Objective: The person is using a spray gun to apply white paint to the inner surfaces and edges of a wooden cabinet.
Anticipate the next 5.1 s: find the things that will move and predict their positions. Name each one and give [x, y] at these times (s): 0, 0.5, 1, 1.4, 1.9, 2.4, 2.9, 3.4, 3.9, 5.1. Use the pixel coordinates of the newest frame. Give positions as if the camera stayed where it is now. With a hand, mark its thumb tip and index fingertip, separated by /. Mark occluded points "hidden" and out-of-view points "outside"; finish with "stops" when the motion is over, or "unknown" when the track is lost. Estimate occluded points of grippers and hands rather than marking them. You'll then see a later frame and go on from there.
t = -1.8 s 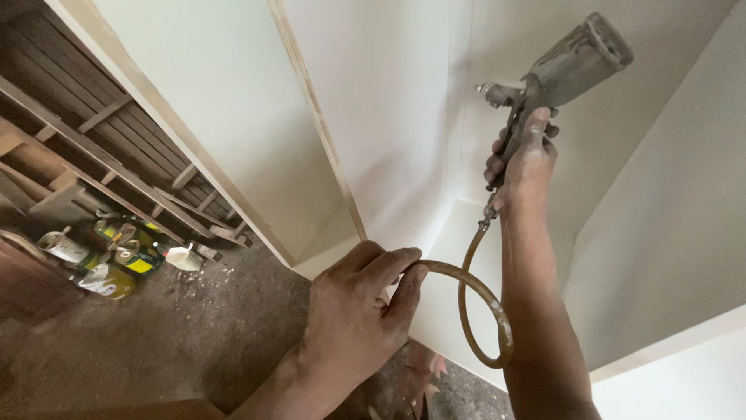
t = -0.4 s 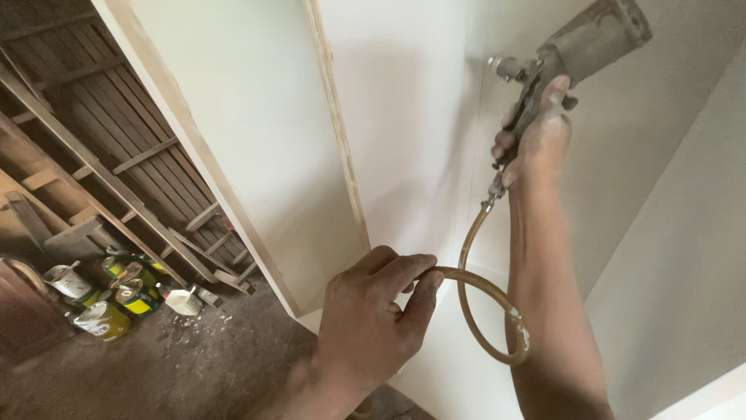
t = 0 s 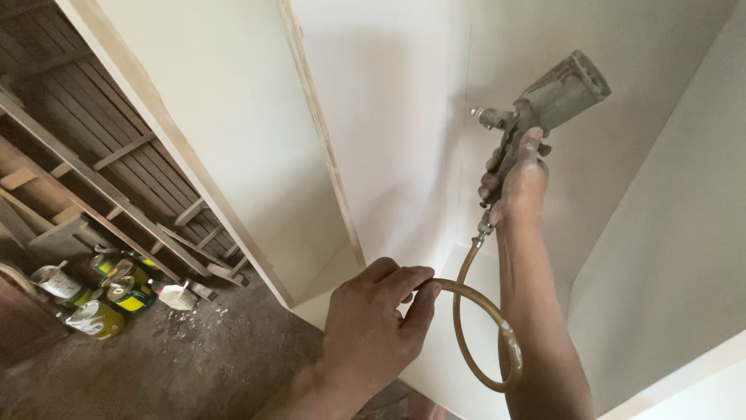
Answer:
metal spray gun with paint cup: [527, 119] [509, 182] [499, 222] [496, 244] [490, 265] [492, 242] [508, 176] [528, 123] [555, 38] [518, 179]
yellow-brown air hose: [492, 313] [491, 339] [481, 349] [479, 358] [476, 366] [477, 362] [494, 350] [504, 338] [508, 332] [490, 373]
left hand: [430, 290]/[427, 277] [437, 312]/[433, 302] [441, 323]/[435, 319] [447, 334]/[436, 333] [448, 343]/[437, 344] [435, 340]/[427, 338] [437, 328]/[432, 317] [437, 318]/[430, 302] [420, 317]/[415, 298] [427, 348]/[421, 334]
right hand: [542, 129]/[502, 157] [519, 191]/[488, 214] [506, 229]/[484, 247] [502, 251]/[482, 268] [489, 271]/[476, 288] [492, 249]/[478, 268] [514, 185]/[492, 209] [537, 134]/[505, 163] [579, 49]/[528, 92] [529, 189]/[497, 212]

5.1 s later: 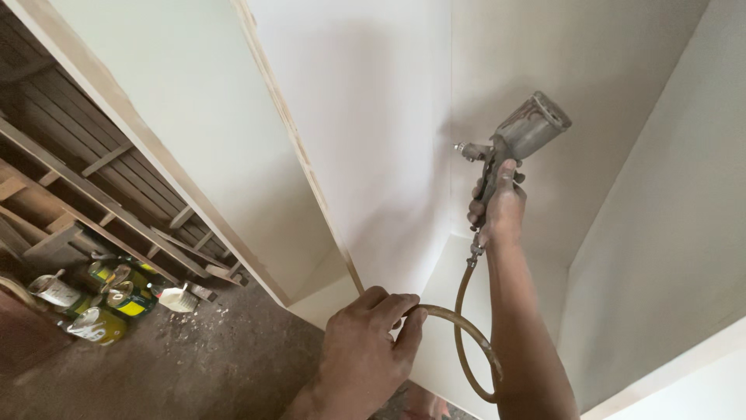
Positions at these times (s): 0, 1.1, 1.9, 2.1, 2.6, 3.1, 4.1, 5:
metal spray gun with paint cup: [505, 149] [492, 257] [540, 210] [513, 246] [418, 272] [396, 275] [394, 283] [446, 334]
yellow-brown air hose: [478, 336] [474, 357] [452, 385] [488, 403] [497, 392] [475, 367] [458, 386] outside
left hand: [417, 316]/[411, 304] [428, 328]/[422, 320] [401, 348]/[397, 339] [442, 356]/[426, 320] [429, 292]/[414, 289] [408, 297]/[406, 315] [395, 302]/[391, 306] [426, 383]/[432, 353]
right hand: [516, 159]/[485, 184] [494, 259]/[478, 282] [511, 243]/[501, 251] [486, 284]/[484, 281] [468, 295]/[460, 277] [431, 145]/[445, 124] [448, 359]/[456, 358] [435, 383]/[441, 354]

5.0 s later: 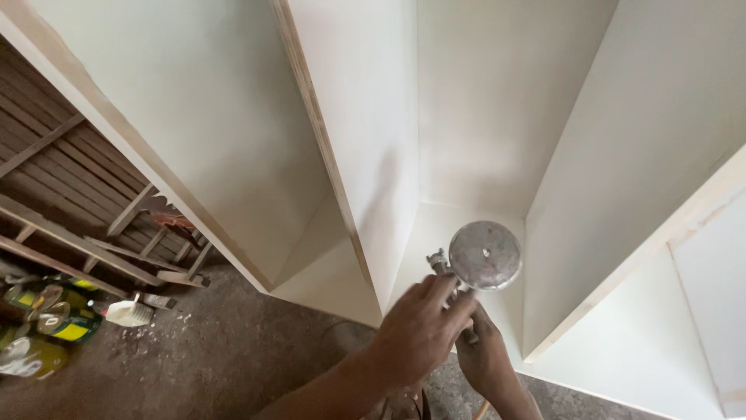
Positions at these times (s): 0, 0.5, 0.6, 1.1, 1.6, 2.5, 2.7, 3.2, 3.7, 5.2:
metal spray gun with paint cup: [469, 275] [465, 293] [456, 296] [492, 162] [511, 88] [470, 186] [466, 197] [463, 190] [466, 197] [479, 76]
yellow-brown air hose: [481, 411] outside outside [458, 348] [440, 291] [459, 307] [456, 310] [454, 313] [454, 313] [474, 265]
left hand: [470, 316]/[471, 288] [459, 363]/[457, 352] [456, 368]/[450, 363] [486, 347]/[473, 316] [373, 339]/[364, 335] [412, 321]/[400, 314] [416, 323]/[402, 318] [418, 325]/[407, 309] [422, 325]/[416, 304] [415, 256]/[404, 244]
right hand: [459, 327]/[459, 300] [465, 363]/[466, 329] [464, 364]/[463, 340] [488, 184]/[473, 198] [526, 99]/[495, 128] [474, 191]/[462, 212] [467, 200]/[458, 219] [465, 195]/[455, 215] [467, 203]/[456, 221] [489, 81]/[466, 113]

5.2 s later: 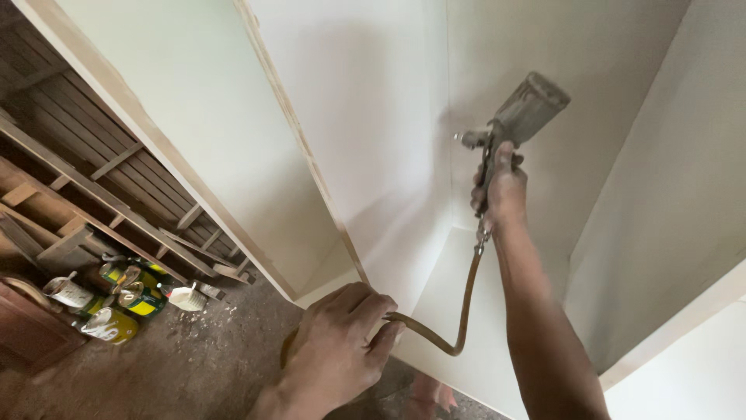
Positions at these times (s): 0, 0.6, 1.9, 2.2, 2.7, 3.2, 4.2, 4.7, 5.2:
metal spray gun with paint cup: [501, 134] [493, 131] outside outside [535, 32] [465, 125] [618, 323] outside outside
yellow-brown air hose: [455, 351] [461, 362] [470, 305] [470, 310] [480, 364] [416, 364] outside outside outside
left hand: [393, 328]/[384, 312] [398, 323]/[391, 308] [374, 280]/[364, 272] [384, 295]/[374, 284] [380, 314]/[370, 308] [410, 370]/[396, 347] outside/[447, 418] outside outside
right hand: [512, 140]/[484, 170] [501, 142]/[474, 171] outside/[516, 23] outside/[517, 18] [533, 70]/[504, 113] [491, 210]/[475, 223] outside/[593, 383] outside outside

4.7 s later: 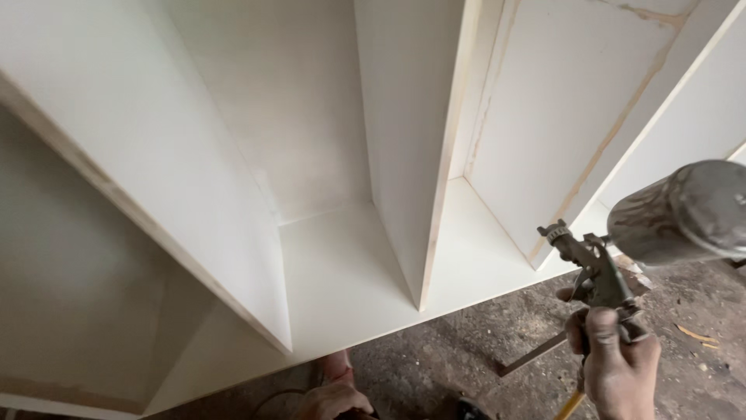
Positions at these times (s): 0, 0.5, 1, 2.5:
metal spray gun with paint cup: [624, 251] [514, 223] [428, 219] [326, 120]
yellow-brown air hose: [569, 406] [452, 349] [423, 316] [360, 200]
left hand: [380, 398]/[368, 390] [439, 320]/[426, 331] [408, 279]/[399, 275] [320, 206]/[316, 208]
right hand: [599, 311]/[573, 307] [508, 265]/[497, 266] [434, 254]/[428, 259] [333, 124]/[331, 149]

